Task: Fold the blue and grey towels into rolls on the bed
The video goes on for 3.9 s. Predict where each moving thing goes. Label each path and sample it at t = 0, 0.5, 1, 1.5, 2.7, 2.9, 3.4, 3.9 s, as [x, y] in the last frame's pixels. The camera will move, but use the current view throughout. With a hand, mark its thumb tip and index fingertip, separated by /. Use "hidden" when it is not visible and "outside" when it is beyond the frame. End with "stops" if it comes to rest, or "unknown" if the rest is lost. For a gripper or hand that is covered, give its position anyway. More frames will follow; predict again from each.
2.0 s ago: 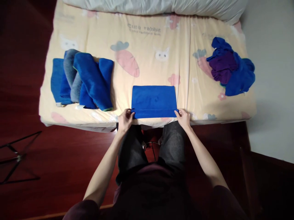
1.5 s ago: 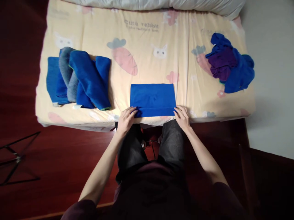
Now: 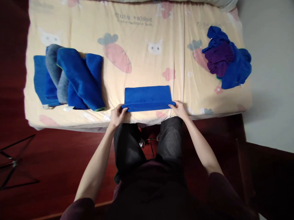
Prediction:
left hand: [127, 107]/[126, 107] [126, 106]/[125, 109] [126, 106]/[125, 108] [128, 107]/[127, 102] [127, 105]/[125, 101] [126, 104]/[123, 101] [125, 102]/[124, 102] [125, 101]/[124, 100]
right hand: [168, 105]/[168, 104] [168, 103]/[171, 107] [167, 102]/[172, 107] [169, 102]/[169, 98] [166, 102]/[166, 99] [166, 99]/[167, 98] [166, 98]/[173, 104] [166, 97]/[170, 101]

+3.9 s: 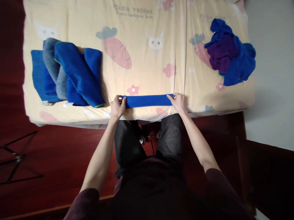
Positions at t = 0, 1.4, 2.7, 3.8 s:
blue towel: [147, 101] [147, 100] [90, 78] [91, 75]
left hand: [125, 97]/[124, 97] [138, 97]/[136, 101] [92, 77]/[89, 69] [94, 84]/[76, 61]
right hand: [167, 93]/[171, 98] [164, 103]/[161, 94] [86, 98]/[93, 87] [91, 93]/[96, 80]

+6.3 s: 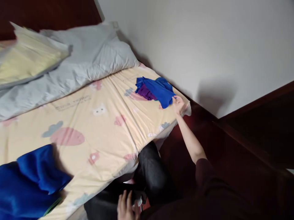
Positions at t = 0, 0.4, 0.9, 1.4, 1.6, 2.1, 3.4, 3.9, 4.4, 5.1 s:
blue towel: [162, 92] [178, 89] [144, 194] [131, 207] [129, 202] [129, 202] outside [103, 194] [106, 199] [89, 136]
right hand: [173, 97]/[173, 96] [201, 77]/[201, 77] outside outside outside outside [171, 164]/[164, 165] [190, 133]/[186, 132] [179, 113]/[182, 112] [162, 101]/[160, 99]

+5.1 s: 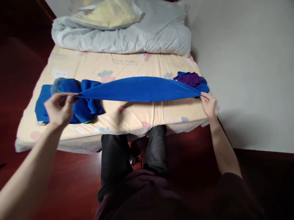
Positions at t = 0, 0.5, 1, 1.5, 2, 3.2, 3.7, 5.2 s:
blue towel: [93, 102] [93, 102] [93, 102] [91, 95] [92, 99] stops
blue towel: [140, 89] [146, 106] [146, 107] [147, 108] [147, 107] [145, 108] [144, 108] [148, 107]
left hand: [74, 95]/[76, 96] [104, 126]/[106, 125] [107, 126]/[108, 126] [97, 117]/[99, 113] [109, 125]/[112, 123] [144, 115]/[144, 109] [122, 113]/[119, 106] [115, 97]/[115, 93]
right hand: [201, 96]/[199, 94] [187, 116]/[184, 114] [188, 119]/[185, 117] [180, 120]/[177, 117] [187, 119]/[184, 116] [145, 112]/[143, 107] [162, 109]/[164, 103] [177, 108]/[180, 103]

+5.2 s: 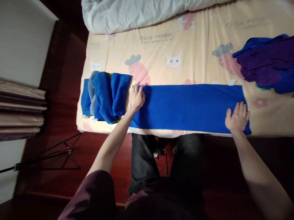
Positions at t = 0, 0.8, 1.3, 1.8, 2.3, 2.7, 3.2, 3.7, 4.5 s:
blue towel: [184, 108] [171, 107] [172, 110] [174, 110] [177, 108] [181, 110] [182, 115] [182, 115] [182, 110]
left hand: [143, 92]/[144, 86] [146, 94]/[141, 86] [148, 95]/[142, 86] [149, 95]/[143, 86] [144, 116]/[140, 106] [138, 122]/[133, 113] [145, 158]/[137, 147] [145, 154]/[138, 144] [183, 101]/[184, 99]
right hand: [231, 111]/[239, 103] [198, 103]/[200, 93] [188, 97]/[190, 88] [229, 92]/[232, 84] [227, 115]/[226, 105] [238, 117]/[240, 108] [178, 165]/[174, 161] [181, 141]/[180, 134] [184, 134]/[182, 130]

